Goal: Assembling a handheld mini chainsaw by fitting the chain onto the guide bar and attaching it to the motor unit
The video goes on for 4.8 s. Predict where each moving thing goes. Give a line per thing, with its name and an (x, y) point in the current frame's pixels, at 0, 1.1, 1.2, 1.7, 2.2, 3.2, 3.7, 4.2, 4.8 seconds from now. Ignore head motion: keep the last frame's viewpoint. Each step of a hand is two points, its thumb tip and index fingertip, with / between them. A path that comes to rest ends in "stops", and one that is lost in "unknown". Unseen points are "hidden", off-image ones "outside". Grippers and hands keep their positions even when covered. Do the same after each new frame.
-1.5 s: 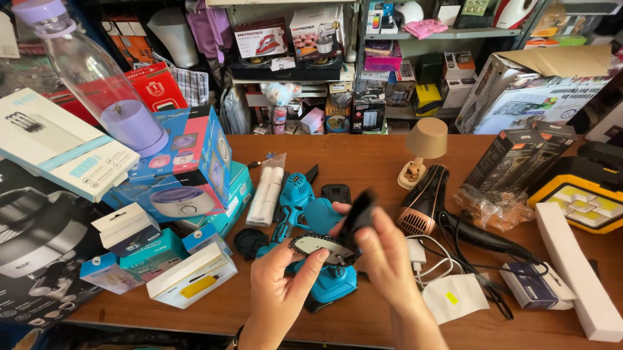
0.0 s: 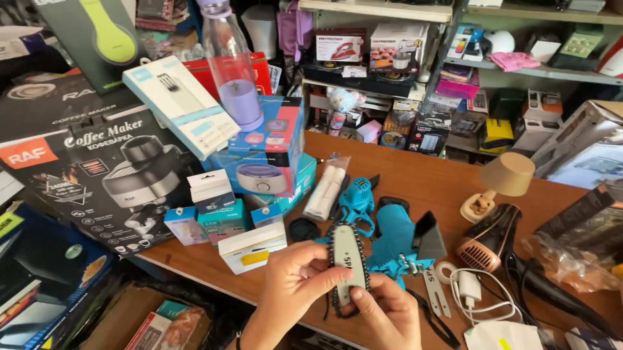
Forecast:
grey SPARK guide bar: (347, 262) (333, 276) (333, 275) (335, 275) (330, 285) (353, 287) (446, 345) (448, 338) (494, 323)
dark saw chain loop: (362, 261) (341, 253) (339, 251) (328, 246) (336, 259) (341, 262) hidden hidden (438, 312)
left hand: (350, 270)/(339, 269) (317, 229)/(319, 224) (314, 228)/(315, 223) (326, 244)/(315, 231) (316, 253)/(309, 242) (329, 253)/(332, 240) (316, 236)/(315, 229) (351, 294)/(356, 285) (386, 305)/(388, 293)
right hand: (356, 291)/(355, 276) (343, 298)/(340, 294) (343, 298)/(341, 293) (357, 290)/(353, 281) (374, 285)/(364, 283) (343, 300)/(361, 278) outside/(451, 316) (405, 338)/(410, 313) (449, 313)/(453, 304)

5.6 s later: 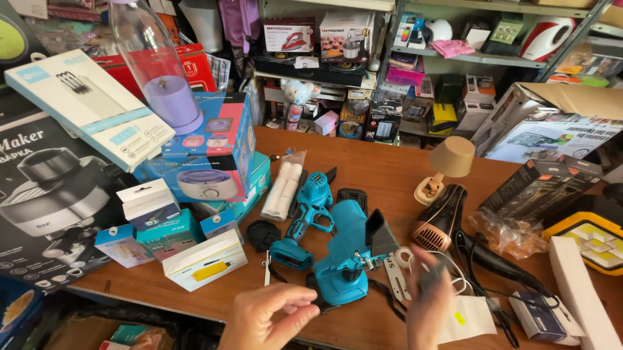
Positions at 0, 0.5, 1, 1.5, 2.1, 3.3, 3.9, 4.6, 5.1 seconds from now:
grey SPARK guide bar: (431, 275) (302, 311) (333, 308) (396, 268) (393, 259) hidden (401, 273) stops
left hand: (319, 314)/(316, 297) (312, 316)/(315, 308) (310, 308)/(308, 293) (291, 299)/(291, 283) (278, 291)/(280, 277) (352, 283)/(331, 230) (306, 281)/(286, 240) (258, 269)/(263, 244) (255, 256)/(261, 252)
right hand: (415, 272)/(412, 249) (328, 322)/(332, 308) (356, 326)/(352, 323) (402, 274)/(404, 265) (394, 262)/(399, 258) (367, 268)/(382, 273) (431, 285)/(434, 282) (407, 301)/(412, 305) (406, 302)/(412, 304)

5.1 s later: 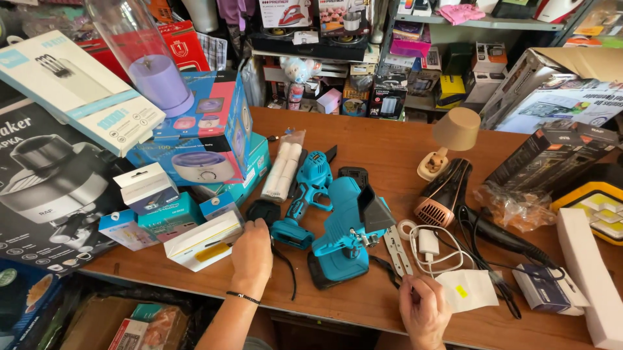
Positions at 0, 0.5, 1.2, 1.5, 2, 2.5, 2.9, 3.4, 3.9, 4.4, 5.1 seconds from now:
black plastic side cover: (263, 212) (313, 263) (384, 260) (370, 252) (365, 244) stops
left hand: (256, 236)/(262, 232) (291, 297)/(302, 286) (355, 284)/(320, 210) (367, 277)/(334, 192) (366, 265)/(342, 193) (363, 262)/(341, 191) (360, 258)/(342, 192) (360, 262)/(339, 192) (358, 257)/(341, 195) (357, 258)/(336, 197) (290, 246)/(281, 211)
right hand: (407, 276)/(412, 279) (358, 334)/(387, 309) (363, 270)/(397, 260) (359, 264)/(387, 247) (363, 256)/(391, 241) (357, 257)/(384, 245) (354, 251)/(379, 238) (356, 253)/(377, 235) (353, 253)/(385, 235) (384, 245)/(375, 203) (387, 254)/(379, 204)

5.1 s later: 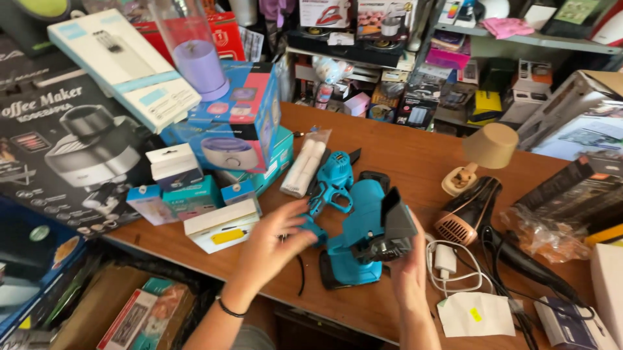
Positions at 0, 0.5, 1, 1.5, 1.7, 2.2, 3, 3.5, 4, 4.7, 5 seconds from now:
teal chainsaw motor unit with black guard: (362, 233) (370, 234) stops
small silver nut: hidden hidden hidden (360, 279) (368, 279) (398, 258) (395, 256) (394, 255) (394, 253) (392, 250) (392, 248)
left hand: (313, 241)/(307, 205) (272, 247)/(277, 242) (284, 244)/(283, 240) (352, 277)/(356, 272) (361, 280)/(365, 273) (393, 276)/(384, 203) (384, 256)/(387, 204) (384, 256)/(387, 204) (383, 256)/(387, 203) (383, 255)/(387, 202) (382, 263)/(387, 203)
right hand: (412, 263)/(407, 211) (455, 292)/(464, 267) (401, 295)/(421, 285) (358, 283)/(367, 276) (365, 281)/(372, 276) (393, 261)/(403, 256) (396, 266)/(407, 263) (388, 269)/(403, 257) (389, 277)/(403, 262) (393, 254)/(402, 258) (395, 259)/(398, 250)

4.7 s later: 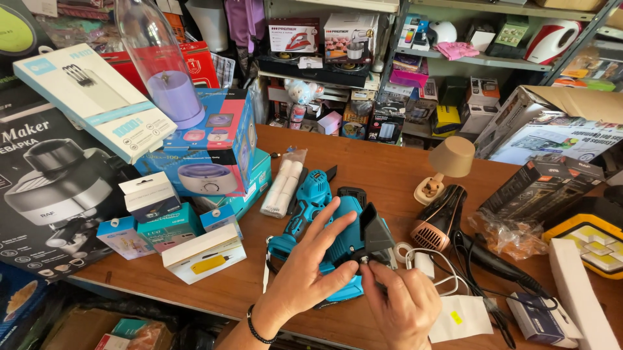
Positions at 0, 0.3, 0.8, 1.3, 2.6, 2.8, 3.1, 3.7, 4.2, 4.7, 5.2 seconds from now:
small silver socket wrench: (266, 274) (266, 274) (266, 274) (266, 274) (266, 274) (265, 265) (263, 261) (335, 289) (390, 266) (407, 278) (397, 264)
left hand: (355, 264)/(355, 214) (355, 272)/(355, 214) (359, 276)/(354, 215) (371, 272)/(366, 219) (272, 274)/(266, 251) (272, 278)/(262, 269) (259, 278)/(254, 282) (321, 313)/(316, 311) (365, 291)/(342, 240) (373, 273)/(355, 215) (371, 274)/(353, 215)
right hand: (366, 263)/(374, 266) (368, 267)/(369, 258) (367, 259)/(371, 261) (370, 270)/(371, 257) (376, 295)/(387, 283) (371, 298)/(378, 285) (370, 298)/(376, 285) (343, 317)/(338, 289) (397, 275)/(392, 273) (416, 283)/(410, 256) (404, 267)/(402, 257)

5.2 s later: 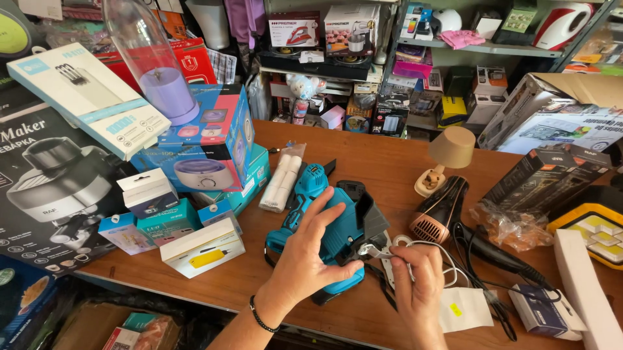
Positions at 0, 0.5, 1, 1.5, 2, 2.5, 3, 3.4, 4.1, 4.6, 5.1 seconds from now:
small silver socket wrench: (378, 253) (377, 247) (378, 245) (375, 249) (374, 251) (373, 251) (371, 253) (375, 251) (376, 251) (412, 253) (351, 296)
left hand: (362, 265)/(342, 207) (361, 265)/(342, 207) (361, 264)/(342, 207) (363, 265)/(342, 206) (363, 265)/(341, 206) (364, 265)/(341, 206) (364, 266)/(341, 207) (364, 264)/(342, 206) (365, 265)/(342, 208) (364, 269)/(338, 206) (357, 300)/(353, 293)
right hand: (397, 258)/(395, 248) (400, 244)/(399, 232) (395, 242)/(401, 231) (389, 251)/(391, 254) (385, 256)/(378, 264) (384, 260)/(378, 271) (382, 261)/(374, 274) (387, 257)/(382, 265) (390, 259)/(382, 268) (409, 270)/(401, 268) (355, 303)/(353, 291)

